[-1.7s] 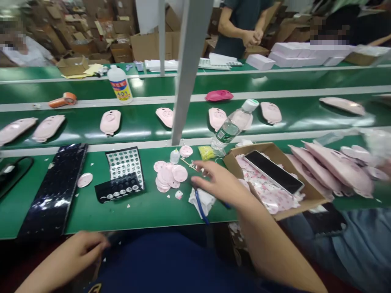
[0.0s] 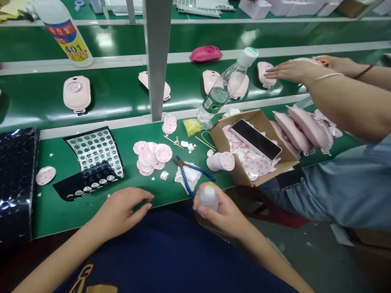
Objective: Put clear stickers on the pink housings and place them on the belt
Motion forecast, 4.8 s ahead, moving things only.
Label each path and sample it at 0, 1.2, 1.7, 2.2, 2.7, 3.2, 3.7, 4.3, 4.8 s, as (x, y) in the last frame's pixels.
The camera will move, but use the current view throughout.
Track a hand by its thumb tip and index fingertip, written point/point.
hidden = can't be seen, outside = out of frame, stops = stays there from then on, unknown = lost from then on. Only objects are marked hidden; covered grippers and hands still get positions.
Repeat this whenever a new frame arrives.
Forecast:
small glue bottle with yellow tip: (208, 198) (200, 190) (198, 189) (156, 196) (148, 189) (142, 187) (144, 185) (147, 184) (147, 183)
blue-handled cutting pliers: (188, 173) (188, 173) (188, 173) (184, 168) (186, 168) (182, 175) (170, 196) (170, 189) (170, 189)
left hand: (149, 204)/(153, 200) (168, 204)/(171, 200) (166, 207)/(170, 200) (163, 204)/(164, 189) (156, 195)/(160, 185) (154, 192)/(156, 187) (155, 190)/(159, 187) stops
right hand: (196, 209)/(195, 197) (192, 199)/(195, 184) (189, 198)/(190, 187) (183, 186)/(191, 167) (189, 182)/(190, 160) (187, 194)/(181, 162) (192, 215)/(171, 183) (192, 210)/(169, 180) (193, 205)/(172, 183)

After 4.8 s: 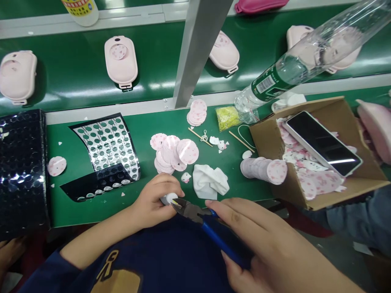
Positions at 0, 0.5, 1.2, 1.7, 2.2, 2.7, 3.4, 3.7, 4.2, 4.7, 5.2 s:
small glue bottle with yellow tip: (170, 199) (171, 199) (171, 200) (170, 201) (169, 202) (169, 203) (169, 203) (170, 203) (170, 205) stops
blue-handled cutting pliers: (208, 222) (208, 223) (211, 227) (211, 230) (208, 230) (208, 230) (209, 229) (209, 230) (210, 232) (210, 234) (211, 235)
right hand: (234, 238)/(206, 205) (236, 240)/(207, 207) (236, 242)/(210, 211) (233, 244)/(206, 214) (232, 251)/(208, 217) (232, 250)/(205, 215) (233, 250)/(205, 215) (234, 250)/(205, 215) (235, 255)/(207, 219) (238, 256)/(208, 224) (232, 253)/(206, 220)

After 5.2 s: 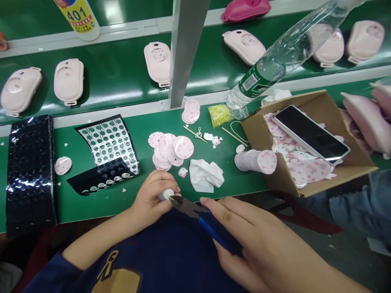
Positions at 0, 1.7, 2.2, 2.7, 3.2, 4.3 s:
small glue bottle with yellow tip: (167, 195) (150, 90) (168, 117) stops
blue-handled cutting pliers: (203, 217) (207, 152) (207, 150) (209, 149) (209, 154) (209, 154)
pink plastic housing: (68, 80) (68, 80) (68, 80) hidden hidden (131, 183)
pink patterned disc: (183, 147) (183, 147) (183, 147) (183, 147) (183, 145) (135, 182)
left hand: (177, 194)/(178, 194) (158, 97)/(152, 83) (134, 112)/(135, 97) unknown
right hand: (222, 233)/(198, 204) (205, 175)/(204, 164) (205, 174)/(202, 166) (204, 173)/(203, 166) (188, 154)/(179, 149) (171, 228)/(154, 198)

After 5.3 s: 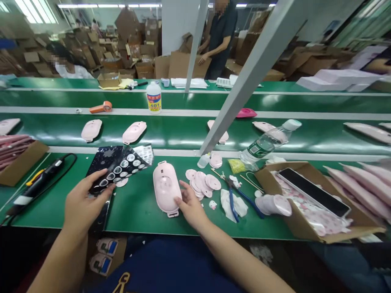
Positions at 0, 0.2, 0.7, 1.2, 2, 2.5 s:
pink plastic housing: (167, 188) (167, 187) (169, 186) (170, 185) (170, 185) (194, 179)
black sheet of round stickers: (124, 167) (139, 168) (183, 193) (93, 168) (112, 183) (127, 175)
pink patterned disc: (166, 184) (166, 181) (168, 181) (170, 181) (170, 181) (200, 193)
left hand: (115, 182)/(106, 168) (132, 187)/(126, 171) (163, 223)/(178, 212) (119, 206)/(111, 191) (160, 197)/(153, 187) (196, 189)/(189, 176)
right hand: (178, 197)/(180, 181) (178, 195)/(176, 184) (176, 246)/(173, 245) (193, 211)/(192, 215) (171, 184)/(173, 187) (227, 188)/(227, 190)

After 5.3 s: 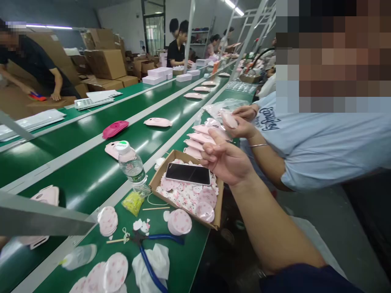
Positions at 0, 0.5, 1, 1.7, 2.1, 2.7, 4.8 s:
small glue bottle with yellow tip: (79, 257) (79, 257) (79, 257) (79, 257) (79, 257) (79, 257) (94, 261)

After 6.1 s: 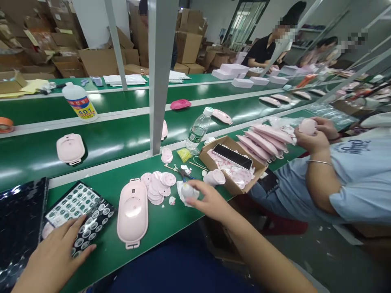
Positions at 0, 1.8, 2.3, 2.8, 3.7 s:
small glue bottle with yellow tip: (189, 192) (178, 162) stops
pink plastic housing: (70, 149) (70, 149) (83, 147) (75, 141) (15, 260)
black sheet of round stickers: (81, 215) hidden (100, 220) (100, 220) (145, 227)
right hand: (186, 199)/(183, 187) (200, 226)/(195, 219) unknown

